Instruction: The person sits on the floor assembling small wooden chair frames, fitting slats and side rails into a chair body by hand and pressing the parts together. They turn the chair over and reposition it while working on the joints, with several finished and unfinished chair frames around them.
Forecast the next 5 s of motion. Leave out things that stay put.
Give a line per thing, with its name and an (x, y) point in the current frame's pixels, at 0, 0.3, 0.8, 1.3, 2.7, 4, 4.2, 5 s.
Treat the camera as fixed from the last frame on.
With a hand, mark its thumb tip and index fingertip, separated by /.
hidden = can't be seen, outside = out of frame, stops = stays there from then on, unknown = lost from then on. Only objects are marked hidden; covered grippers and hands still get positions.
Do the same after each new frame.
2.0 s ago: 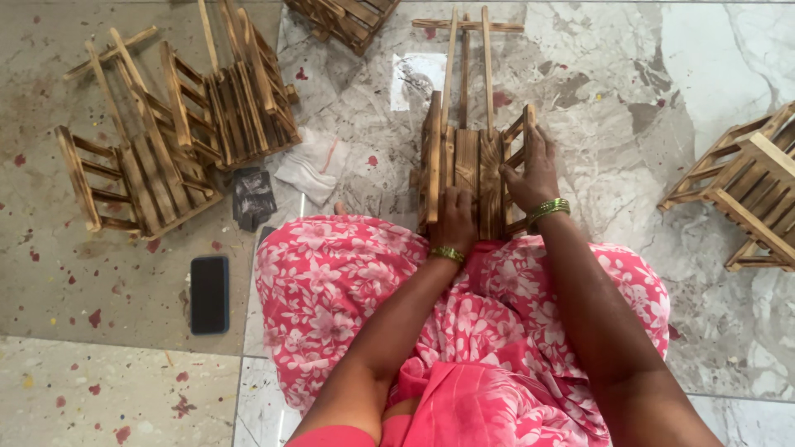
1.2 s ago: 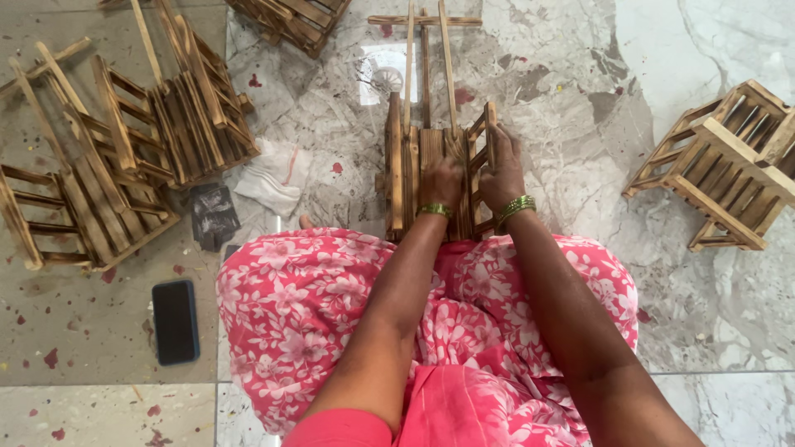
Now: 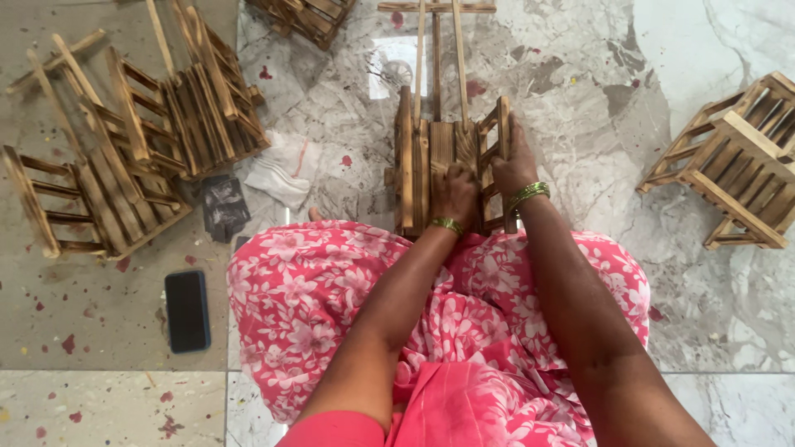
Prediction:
small slatted wooden frame with side rails and long poles: (451, 168) (450, 167) (451, 168) (450, 168) (462, 167) (471, 178) stops
left hand: (473, 185)/(481, 183) (479, 234)/(480, 232) (446, 150)/(445, 146) (460, 214)/(466, 212) (439, 181)/(413, 146) (455, 178)/(423, 152) (458, 178)/(424, 150) (458, 173)/(427, 146)
right hand: (495, 153)/(514, 96) (493, 150)/(511, 96) (492, 154)/(513, 96) (491, 153)/(510, 96) (478, 182)/(475, 164) (459, 150)/(471, 146) (457, 153)/(466, 146) (476, 198)/(484, 201)

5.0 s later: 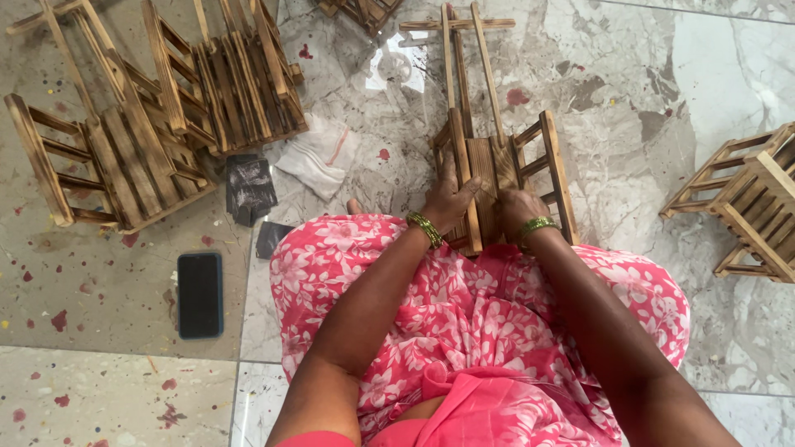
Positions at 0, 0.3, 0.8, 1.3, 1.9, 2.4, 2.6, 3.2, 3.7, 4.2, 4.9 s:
small dark piece of sandpaper: hidden hidden hidden hidden hidden (482, 170) (475, 151) (479, 185) (483, 213) (477, 222) hidden
left hand: (481, 178)/(449, 148) (480, 179)/(450, 146) (479, 183)/(447, 147) (477, 188)/(448, 153) (476, 179)/(446, 148) (473, 175)/(447, 140) (470, 184)/(450, 150) (473, 172)/(446, 142) (473, 170)/(446, 141) (471, 171)/(443, 144) (463, 177)/(437, 149)
right hand: (493, 204)/(499, 208) (496, 228)/(502, 226) (492, 179)/(492, 176) (489, 153)/(493, 161) (491, 239)/(498, 240) (480, 164)/(482, 163) (467, 137)/(476, 134) (471, 179)/(476, 182) (483, 211)/(487, 215) (471, 221)/(473, 217) (468, 192)/(472, 193)

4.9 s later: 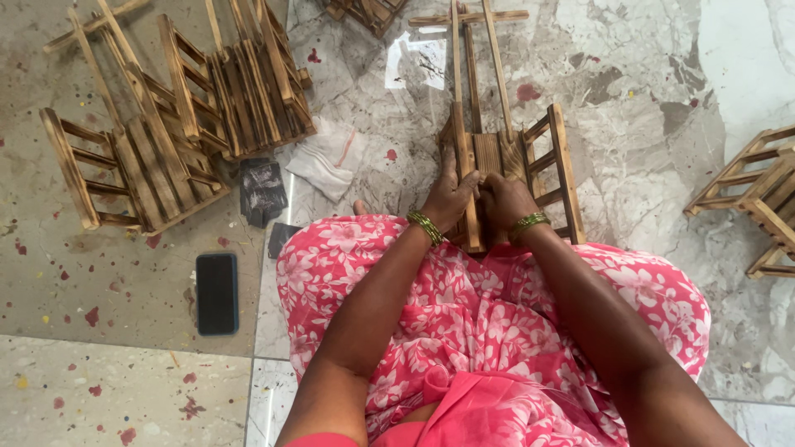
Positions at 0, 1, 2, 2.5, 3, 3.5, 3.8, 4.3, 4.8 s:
small dark piece of sandpaper: hidden (488, 194) (494, 193) (497, 177) (495, 174) (487, 172) (505, 159) hidden hidden
left hand: (476, 175)/(450, 148) (480, 175)/(449, 145) (478, 173)/(455, 143) (479, 172)/(453, 141) (478, 170)/(448, 139) (479, 176)/(445, 146) (499, 241)/(451, 155) (475, 176)/(452, 142) (478, 171)/(459, 136)
right hand: (482, 190)/(485, 191) (484, 189)/(489, 194) (492, 190)/(494, 190) (495, 171)/(504, 170) (488, 169)/(491, 167) (492, 160)/(495, 162) (501, 153)/(503, 150) (462, 200)/(462, 198) (465, 219)/(469, 215)

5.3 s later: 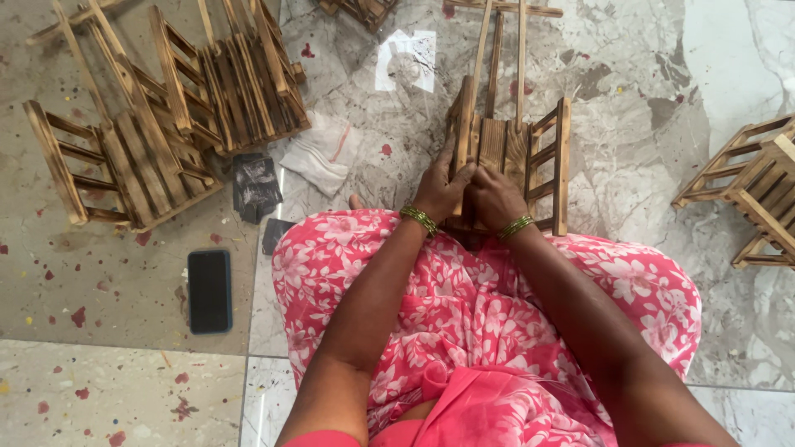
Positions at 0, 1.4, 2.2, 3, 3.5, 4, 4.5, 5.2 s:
small slatted wooden frame with side rails and long poles: (498, 168) (501, 167) (502, 165) (499, 152) stops
small dark piece of sandpaper: hidden hidden (498, 175) (455, 195) (456, 194) (459, 191) (464, 185) (470, 178)
left hand: (473, 166)/(451, 132) (476, 165)/(454, 131) (470, 186)/(456, 156) (452, 172)/(443, 157) (453, 175)/(445, 163) (453, 179)/(445, 163) (455, 199)/(449, 174) (461, 203)/(459, 182)
right hand: (462, 203)/(470, 196) (470, 223)/(473, 216) (491, 175)/(494, 171) (453, 198)/(458, 191) (452, 196)/(455, 188) (455, 195)/(458, 189) (466, 182)/(470, 170) (463, 182)/(462, 177)

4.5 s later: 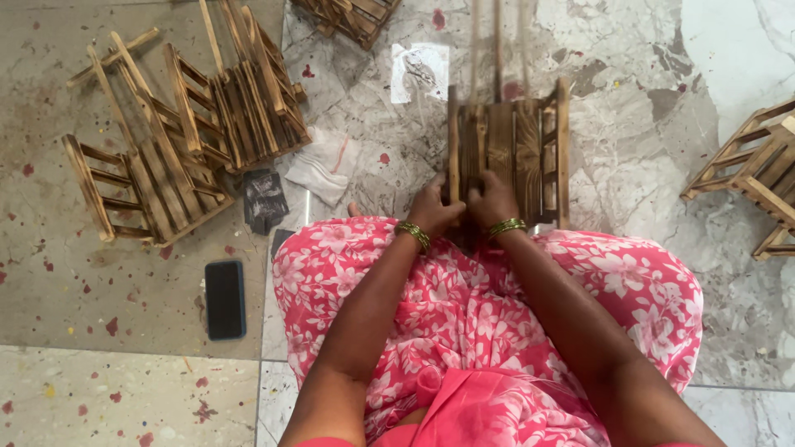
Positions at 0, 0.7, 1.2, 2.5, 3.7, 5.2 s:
small slatted wooden frame with side rails and long poles: (503, 155) (502, 157) (499, 157) (495, 173) stops
left hand: (461, 203)/(455, 179) (467, 206)/(465, 187) (464, 198)/(464, 193) (458, 207)/(433, 162) (463, 206)/(448, 183) (463, 202)/(437, 169)
right hand: (471, 186)/(475, 173) (467, 185)/(467, 181) (463, 191)/(460, 182) (450, 171)/(443, 159) (457, 175)/(447, 160) (461, 162)/(458, 150)

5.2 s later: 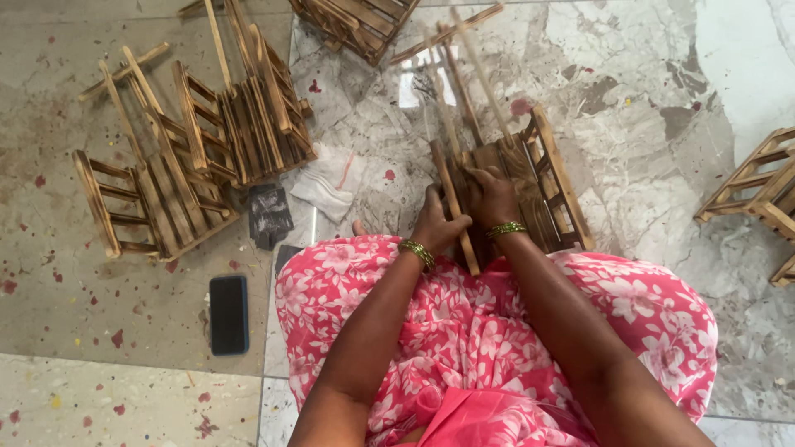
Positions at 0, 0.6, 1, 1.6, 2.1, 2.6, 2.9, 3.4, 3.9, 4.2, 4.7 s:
left hand: (469, 216)/(444, 182) (460, 215)/(435, 159) (462, 214)/(439, 159) (464, 215)/(439, 159) (464, 214)/(442, 158) (461, 214)/(439, 160) (462, 217)/(439, 162) (465, 215)/(440, 158) (465, 216)/(443, 157) (466, 217)/(443, 159) (470, 207)/(444, 150)
right hand: (468, 177)/(464, 164) (454, 173)/(448, 149) (455, 172)/(451, 152) (460, 176)/(452, 152) (463, 180)/(451, 156) (460, 181)/(449, 156) (460, 173)/(450, 147) (460, 172)/(454, 148) (470, 179)/(456, 154) (465, 170)/(456, 145) (483, 159)/(483, 147)

